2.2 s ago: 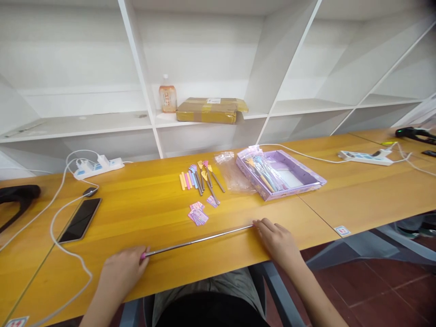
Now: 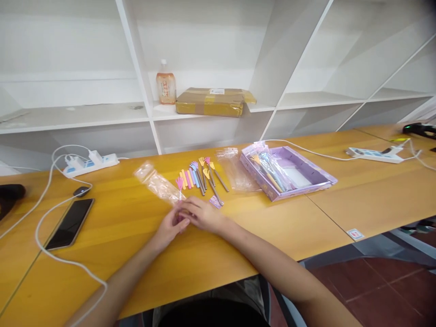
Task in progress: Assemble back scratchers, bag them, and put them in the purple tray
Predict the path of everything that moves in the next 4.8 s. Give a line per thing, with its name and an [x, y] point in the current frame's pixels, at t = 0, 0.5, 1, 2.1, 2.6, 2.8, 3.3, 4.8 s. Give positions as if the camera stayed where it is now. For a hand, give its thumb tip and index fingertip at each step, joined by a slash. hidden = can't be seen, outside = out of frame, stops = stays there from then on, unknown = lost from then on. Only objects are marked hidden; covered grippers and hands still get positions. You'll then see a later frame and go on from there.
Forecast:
pink telescopic back scratcher: [181, 199] [189, 197] [200, 186] [187, 212] [189, 213] [180, 208] [173, 208] [174, 204]
clear plastic bag: [159, 185] [182, 200] [142, 191] [142, 192] [147, 192] [138, 194] [137, 192] [167, 199]
left hand: [189, 218]/[188, 210] [190, 222]/[191, 226] [161, 198]/[162, 200] [156, 197]/[159, 199] [172, 205]/[172, 203] [157, 198]/[157, 200] [157, 198]/[159, 198] [183, 218]/[188, 222]
right hand: [183, 214]/[177, 208] [187, 205]/[187, 204] [204, 192]/[200, 199] [192, 216]/[197, 224] [189, 215]/[195, 225] [192, 215]/[188, 207] [191, 221]/[188, 213] [188, 221]/[191, 221]

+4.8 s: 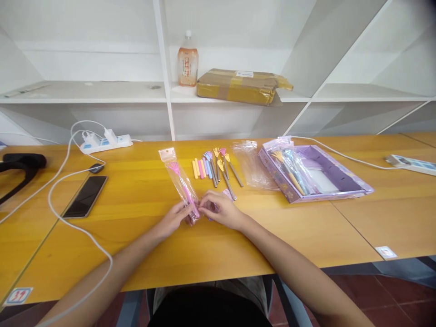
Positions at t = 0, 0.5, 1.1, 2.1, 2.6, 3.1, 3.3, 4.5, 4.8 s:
pink telescopic back scratcher: [186, 191] [185, 192] [189, 191] [198, 249] [198, 275] [200, 279] [203, 279] stops
clear plastic bag: [180, 184] [180, 186] [185, 185] [200, 250] [198, 267] [200, 271] stops
purple label card: hidden hidden hidden [210, 199] [211, 199] [200, 203] [201, 203] [198, 224] [198, 226]
left hand: [194, 205]/[198, 210] [199, 213]/[199, 212] [199, 213]/[198, 215] [184, 192]/[183, 199] [194, 202]/[191, 213] [196, 206]/[198, 212] [197, 209]/[200, 214] [197, 209]/[201, 209] [196, 207]/[199, 206]
right hand: [200, 209]/[202, 210] [199, 207]/[201, 199] [199, 211]/[201, 208] [209, 209]/[217, 207] [214, 211]/[222, 209] [202, 205]/[207, 203] [202, 205]/[208, 203] [203, 219]/[196, 218] [203, 223]/[199, 223]

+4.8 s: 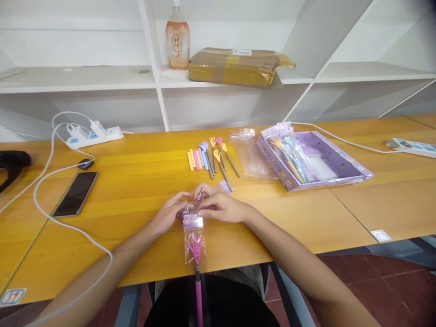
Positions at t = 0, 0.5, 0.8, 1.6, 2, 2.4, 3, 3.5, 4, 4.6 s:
pink telescopic back scratcher: [198, 277] [198, 277] [200, 268] [199, 269] [200, 269] [202, 247] [258, 146] [287, 155] stops
clear plastic bag: [197, 268] [197, 268] [199, 261] [199, 262] [199, 262] [201, 245] [261, 136] [287, 150] stops
purple label card: [193, 221] [193, 219] [196, 206] [195, 203] [196, 207] [186, 191] [277, 87] [277, 129] [273, 126] [273, 126]
left hand: [190, 201]/[194, 199] [189, 198]/[194, 197] [199, 215]/[201, 206] [197, 207]/[201, 213] [199, 219]/[200, 208] [195, 209]/[192, 193] [174, 184]/[179, 185] [178, 188]/[183, 189] stops
right hand: [197, 217]/[194, 217] [197, 207]/[191, 196] [200, 194]/[198, 193] [193, 209]/[196, 205] [195, 208]/[197, 203] [197, 204]/[198, 205] [240, 158]/[242, 163] [289, 163]/[290, 162] [253, 148]/[255, 150] [230, 165]/[230, 167]

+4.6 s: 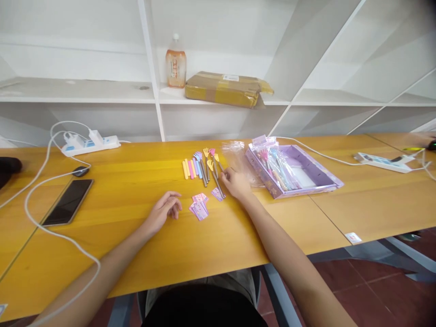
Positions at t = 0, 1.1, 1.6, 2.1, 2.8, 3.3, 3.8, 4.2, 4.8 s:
metal rod with pink claw: [215, 163] [231, 160] [233, 160] [243, 155] [222, 179] [218, 182] [218, 182] [219, 182] [218, 186]
pink handle grip: [192, 168] [192, 168] [192, 165] [183, 187] [186, 200] [184, 200] [185, 201] stops
left hand: [177, 197]/[180, 197] [193, 178]/[190, 152] [196, 177]/[192, 152] [179, 194]/[183, 180] [181, 202]/[187, 201] [180, 202]/[186, 202] [182, 203]/[186, 203] [182, 204]/[187, 204] [184, 205]/[188, 206]
right hand: [223, 173]/[223, 176] [228, 172]/[229, 171] [230, 171]/[233, 170] [234, 161]/[233, 160] [219, 174]/[209, 185] [212, 181]/[207, 188] [211, 184]/[204, 190] [210, 184]/[198, 189] [205, 191]/[190, 195]

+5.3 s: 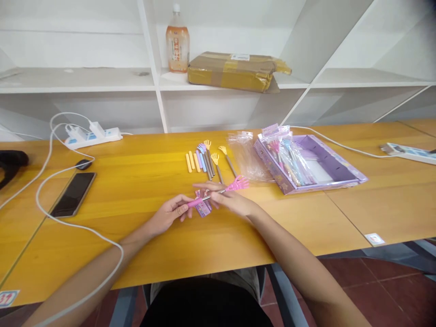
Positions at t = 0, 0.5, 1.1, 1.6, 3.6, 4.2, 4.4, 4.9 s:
metal rod with pink claw: [221, 192] [217, 193] [213, 196] [197, 185] [217, 220] [211, 241] stops
pink handle grip: [193, 203] [192, 203] [192, 204] [174, 195] [128, 230] [188, 246] stops
left hand: [190, 205]/[195, 205] [189, 204]/[193, 206] [190, 205]/[193, 206] [179, 195]/[181, 193] unknown
right hand: [210, 193]/[193, 190] [224, 176]/[199, 181] [218, 180]/[195, 188] [208, 185]/[204, 173] [308, 218]/[305, 217] [225, 239]/[220, 241] [225, 235]/[224, 241] [226, 238]/[227, 246]

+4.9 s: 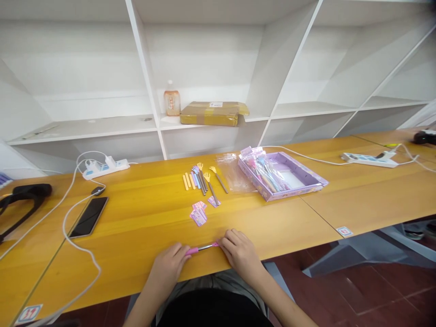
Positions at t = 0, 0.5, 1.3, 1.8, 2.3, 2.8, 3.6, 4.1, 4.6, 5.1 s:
metal rod with pink claw: [209, 246] [214, 241] [217, 239] [215, 238] [206, 247] [205, 247] [215, 238] [215, 237] [212, 243] [212, 254]
pink handle grip: [190, 252] [131, 259] [133, 255] [165, 251] [186, 248] [185, 248] [133, 255] [131, 254] [163, 256] [191, 259]
left hand: [189, 255]/[191, 254] [123, 264]/[132, 260] [127, 263]/[133, 255] [162, 256]/[165, 251] [185, 251]/[186, 249] [185, 250]/[186, 250] [130, 258]/[132, 255] [132, 255]/[131, 253] [163, 261]/[166, 257] [192, 262]/[195, 258]
right hand: [221, 241]/[222, 249] [283, 226]/[282, 226] [287, 226]/[286, 225] [254, 229]/[252, 230] [217, 244]/[218, 251] [218, 244]/[217, 249] [288, 223]/[286, 224] [284, 222]/[283, 223] [252, 233]/[250, 237] [227, 246]/[225, 253]

